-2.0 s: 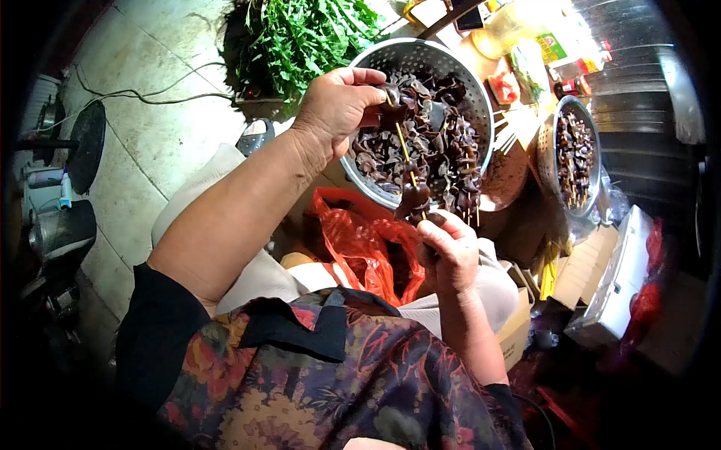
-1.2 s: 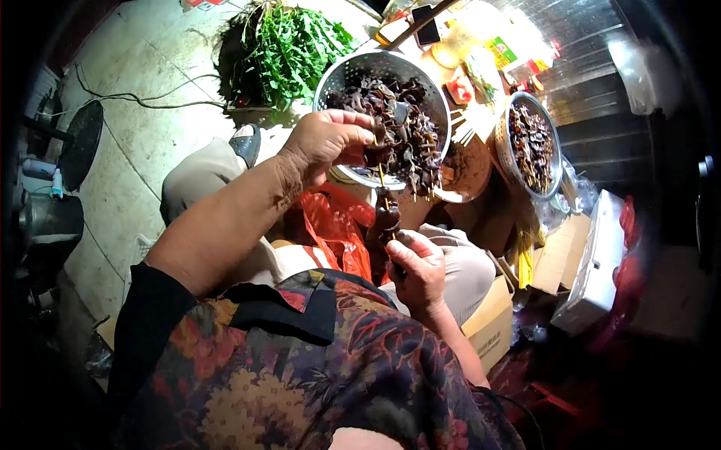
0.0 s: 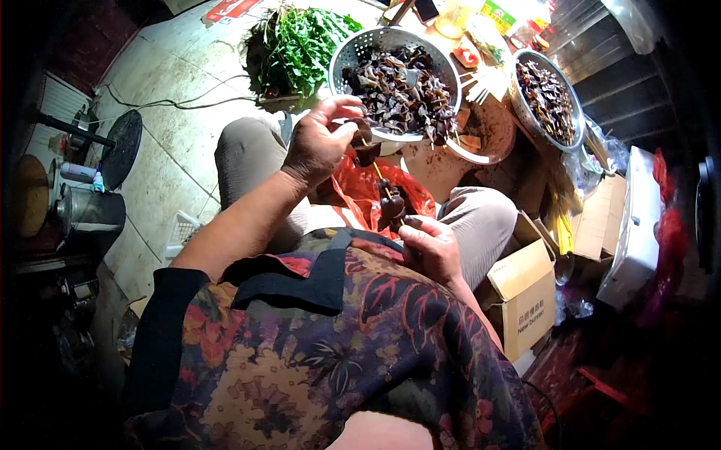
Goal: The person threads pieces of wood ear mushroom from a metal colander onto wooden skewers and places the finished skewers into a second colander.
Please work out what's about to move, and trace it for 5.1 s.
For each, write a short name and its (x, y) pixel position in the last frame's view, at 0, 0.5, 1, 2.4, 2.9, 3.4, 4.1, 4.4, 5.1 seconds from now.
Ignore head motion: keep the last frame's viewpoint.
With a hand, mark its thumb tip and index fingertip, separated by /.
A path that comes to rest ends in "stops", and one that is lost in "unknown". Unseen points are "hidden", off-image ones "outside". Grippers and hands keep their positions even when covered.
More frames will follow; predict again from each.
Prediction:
wooden skewer with mushroom pieces: (379, 175) (381, 189) (400, 171) (449, 47) (445, 49) (448, 50) (426, 47) (426, 46) (414, 50)
light brown mushroom piece: hidden hidden hidden hidden hidden hidden (395, 71) (399, 72) (387, 45)
left hand: (353, 126)/(358, 106) (367, 154)/(374, 155) (379, 143)/(386, 145) (393, 113)/(392, 107) (388, 90)/(392, 79) (410, 116)/(408, 117) (380, 76)/(392, 82) (388, 76)/(397, 84) (382, 56)/(384, 57)
right hand: (406, 230)/(398, 225) (401, 231)/(396, 225) (414, 210)/(412, 208) (459, 69)/(453, 69) (454, 70)/(448, 72) (457, 70)/(450, 72) (437, 67)/(431, 69) (437, 64)/(431, 67) (429, 71)/(424, 75)

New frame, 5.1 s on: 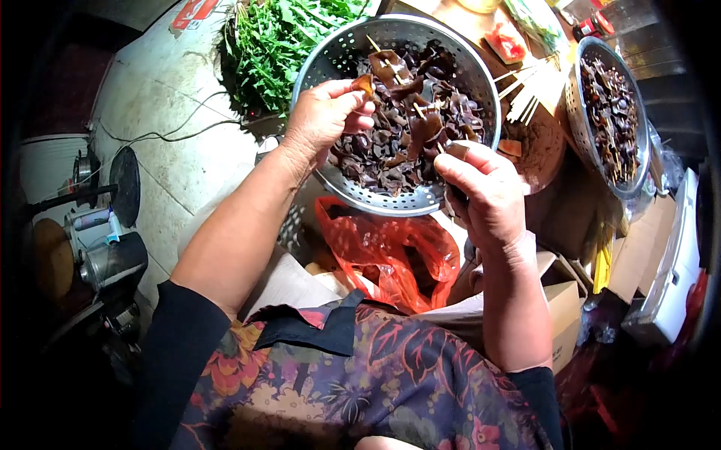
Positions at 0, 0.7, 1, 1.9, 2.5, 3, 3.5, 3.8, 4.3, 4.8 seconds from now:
wooden skewer with mushroom pieces: (415, 105) (429, 100) (430, 103) (429, 101) (428, 104) (414, 110) (411, 112) stops
light brown mushroom piece: (362, 88) (388, 177) stops
large brown mushroom piece: hidden hidden (379, 126) (374, 81) hidden hidden hidden hidden hidden hidden
small dark mushroom piece: hidden hidden hidden hidden (387, 140) (350, 67) hidden hidden hidden hidden
left hand: (362, 93)/(370, 88) (349, 113)/(349, 95) (367, 137)/(366, 136) (352, 76)/(370, 75) (384, 139)/(379, 134) (324, 66)/(336, 59) (354, 86)/(335, 66) (352, 150)/(357, 141) (361, 98)/(362, 94) (357, 76)/(361, 62)
right hand: (443, 161)/(434, 160) (457, 158)/(447, 156) (458, 159)/(448, 155) (458, 158)/(448, 156) (458, 160)/(445, 157) (446, 164)/(436, 165) (444, 168)/(435, 168) stops

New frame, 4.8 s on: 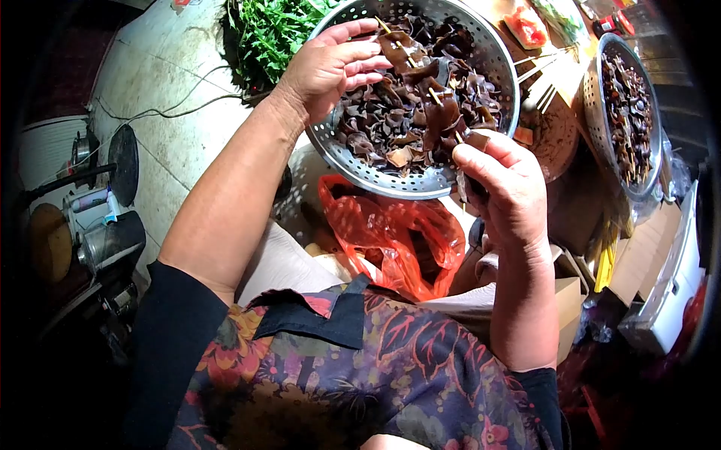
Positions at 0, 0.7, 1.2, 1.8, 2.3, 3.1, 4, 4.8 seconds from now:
wooden skewer with mushroom pieces: (429, 88) (435, 89) (434, 90) (442, 82) (442, 85) (423, 90) (412, 95) (409, 100)
dark mushroom piece: hidden hidden hidden hidden hidden (352, 15) (354, 21) (367, 35)
left hand: (371, 46)/(376, 32) (365, 106)/(368, 103) (378, 114)/(372, 112) (371, 56)/(370, 51) (356, 94)/(350, 88) (357, 23)/(359, 22) (367, 34)/(366, 26) (361, 30)/(371, 32)
right hand: (463, 153)/(453, 153) (468, 152)/(458, 152) (467, 154)/(457, 153) (474, 151)/(466, 155) (475, 152)/(465, 149) (466, 163)/(454, 152) (447, 164)/(438, 158) (440, 172)/(433, 162)

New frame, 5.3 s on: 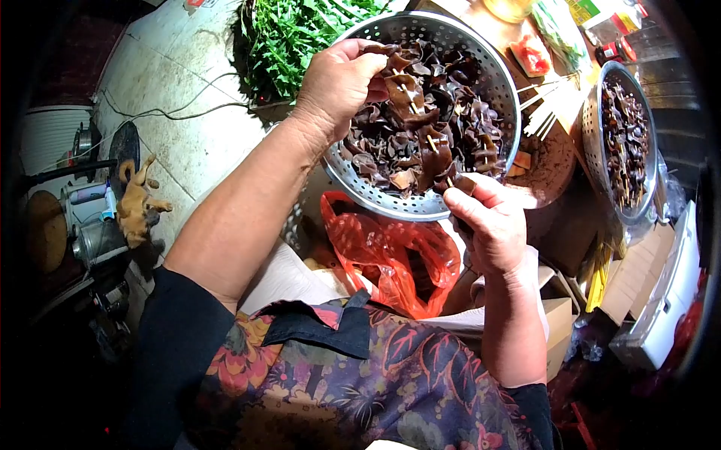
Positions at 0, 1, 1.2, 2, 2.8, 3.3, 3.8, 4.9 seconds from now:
wooden skewer with mushroom pieces: (424, 128) (428, 129) (448, 132) hidden hidden hidden hidden hidden
bunch of mushroom skewers: (481, 141) (481, 141) (481, 141) (491, 164) (502, 147) (616, 138) (678, 153) (637, 150)
dark mushroom piece: (383, 52) (406, 83) hidden hidden hidden hidden hidden hidden
left hand: (384, 57)/(391, 58) (403, 78)/(404, 73) (414, 72)/(408, 75) (470, 188)/(463, 195) (486, 193)/(482, 193) (484, 176)/(482, 181) (483, 183)/(481, 178) (394, 112)/(394, 79)
right hand: (452, 196)/(444, 186) (450, 196)/(446, 195) (467, 194)/(462, 187) (489, 189)/(524, 175) (480, 212)/(504, 173) (589, 194)/(599, 161) (664, 177)/(672, 169) (491, 173)/(496, 155)

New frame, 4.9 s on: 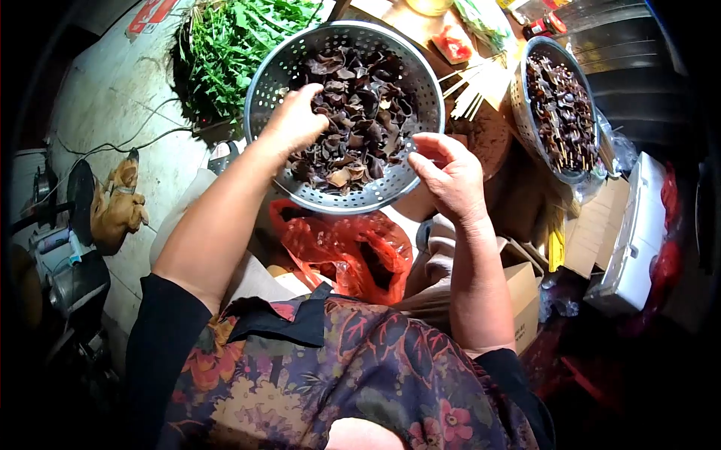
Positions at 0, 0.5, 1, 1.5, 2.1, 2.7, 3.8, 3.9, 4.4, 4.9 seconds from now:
bunch of bare wooden skewers: hidden hidden hidden (476, 94) (501, 92) (370, 109) (402, 113) (394, 116) (390, 124) (401, 121)
dark mushroom piece: hidden hidden (339, 97) (354, 109) (361, 115) hidden (346, 108) (340, 95) (313, 78) (314, 77)
left hand: (322, 118)/(320, 87) (328, 138)/(328, 134) (330, 109)/(329, 105) (359, 108)/(357, 98) (355, 114)/(367, 105) (378, 106)/(383, 109) (334, 105)/(347, 95) (330, 102)/(338, 84) (305, 86)/(310, 68) (317, 81)/(315, 79)
right hand: (415, 159)/(418, 142) (373, 156)/(372, 132) (386, 155)/(384, 141) (470, 103)/(464, 110) (488, 113)/(481, 115) (389, 187)/(383, 193) (407, 161)/(398, 159) (401, 166)/(392, 166) (390, 179)/(384, 172) (392, 181)/(388, 173)

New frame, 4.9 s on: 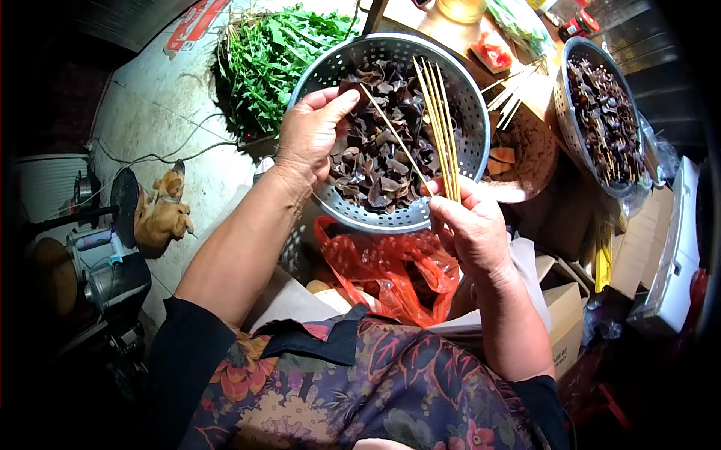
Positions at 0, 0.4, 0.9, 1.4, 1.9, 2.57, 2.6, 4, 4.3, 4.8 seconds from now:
bunch of bare wooden skewers: (442, 137) (427, 147) (432, 141) (433, 142) (427, 145) (433, 146) (432, 146) (436, 140) (428, 146) (431, 145)
dark mushroom piece: (350, 93) (346, 93) (336, 91) (344, 100) (338, 102) (348, 109) (348, 109) (392, 148) (359, 118) (407, 178)
left hand: (354, 97)/(352, 95) (342, 90)/(346, 88) (340, 100)/(341, 88) (342, 107)/(344, 98) (335, 94)/(334, 94) (348, 106)/(350, 100) (348, 106)/(351, 100) (388, 140)/(389, 133) (353, 110)/(352, 102) (402, 166)/(403, 156)
right hand: (434, 202)/(430, 193) (424, 206)/(421, 196) (421, 204)/(418, 193) (419, 200)/(417, 191) (417, 206)/(415, 197) (421, 205)/(417, 197) (421, 205)/(418, 197) (421, 194)/(417, 193) (421, 196)/(419, 200) (420, 194)/(417, 188)

